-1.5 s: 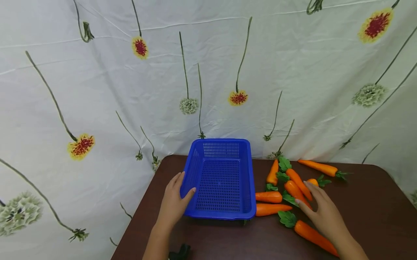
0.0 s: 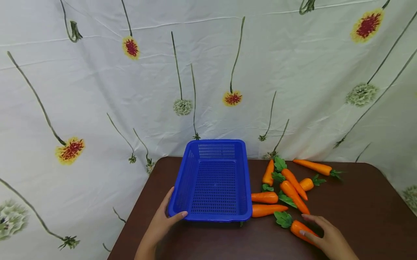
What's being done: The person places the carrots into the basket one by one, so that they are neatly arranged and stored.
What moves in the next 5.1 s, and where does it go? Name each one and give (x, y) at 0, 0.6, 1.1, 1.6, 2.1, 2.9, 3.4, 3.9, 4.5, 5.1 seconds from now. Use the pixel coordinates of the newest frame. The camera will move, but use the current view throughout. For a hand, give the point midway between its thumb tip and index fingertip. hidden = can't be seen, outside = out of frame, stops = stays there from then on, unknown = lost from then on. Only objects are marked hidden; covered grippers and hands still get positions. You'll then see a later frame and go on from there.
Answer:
orange toy carrot with green leaves: (304, 232) (304, 231) (305, 231) (303, 226) (295, 216) (280, 206) (264, 199) (246, 196) (225, 194) (211, 196)
right hand: (290, 222) (290, 227) (292, 229) (288, 222) (284, 213) (270, 203) (257, 198) (238, 195) (218, 194) (206, 196)

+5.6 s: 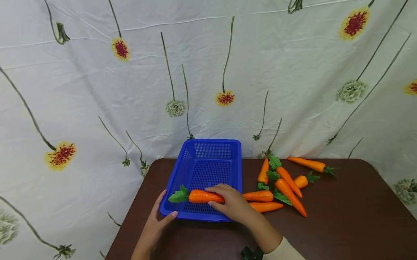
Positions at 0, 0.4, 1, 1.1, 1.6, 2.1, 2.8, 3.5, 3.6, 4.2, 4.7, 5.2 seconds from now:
orange toy carrot with green leaves: (205, 197) (205, 209) stops
orange toy carrot with green leaves: (263, 207) (263, 207) (263, 207) (263, 207) (263, 207) (263, 207) (263, 207) (260, 216) (260, 216) (261, 218) (262, 217) (266, 209)
right hand: (198, 196) (200, 192) (206, 191) (208, 191) (219, 190) (234, 189) (249, 195) (253, 203) (253, 205) (254, 210) (256, 210) (260, 204)

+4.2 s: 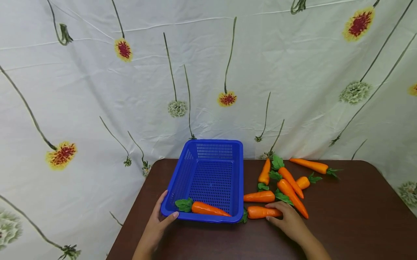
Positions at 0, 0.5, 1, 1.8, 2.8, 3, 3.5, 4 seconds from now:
orange toy carrot with green leaves: (263, 212) (264, 211) (268, 204) (270, 196) (249, 186) (242, 184) (224, 184) (212, 184)
right hand: (256, 211) (257, 211) (262, 205) (268, 196) (248, 189) (242, 187) (223, 186) (211, 186)

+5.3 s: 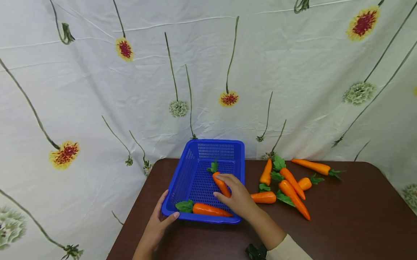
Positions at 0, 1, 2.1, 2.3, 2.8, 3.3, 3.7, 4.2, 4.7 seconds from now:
orange toy carrot with green leaves: (293, 196) (293, 196) (293, 196) (289, 189) (289, 192) (289, 192) (289, 193) (287, 189) (281, 185)
right hand: (206, 185) (235, 179) (269, 179) (272, 181) (276, 186) (279, 189) (279, 189) (277, 184) (270, 181)

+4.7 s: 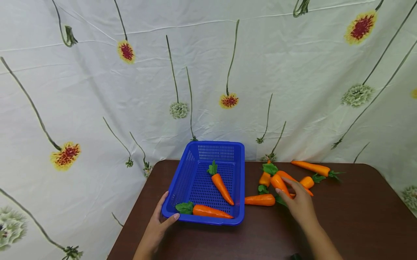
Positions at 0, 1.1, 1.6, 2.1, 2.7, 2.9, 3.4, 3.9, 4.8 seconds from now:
orange toy carrot with green leaves: (281, 186) (258, 181) (239, 181) (219, 185) (209, 190) (210, 190) (213, 196) stops
right hand: (270, 182) (248, 179) (230, 181) (210, 185) (201, 189) (201, 189) (201, 188) (202, 186) (218, 182)

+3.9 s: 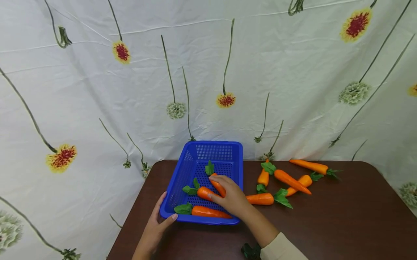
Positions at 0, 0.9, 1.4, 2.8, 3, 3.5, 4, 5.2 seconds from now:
orange toy carrot with green leaves: (261, 199) (261, 199) (261, 199) (259, 200) (259, 199) (261, 200) (261, 200) (264, 186)
right hand: (200, 186) (216, 182) (232, 181) (251, 194) (252, 195) (253, 199) (253, 199) (258, 186)

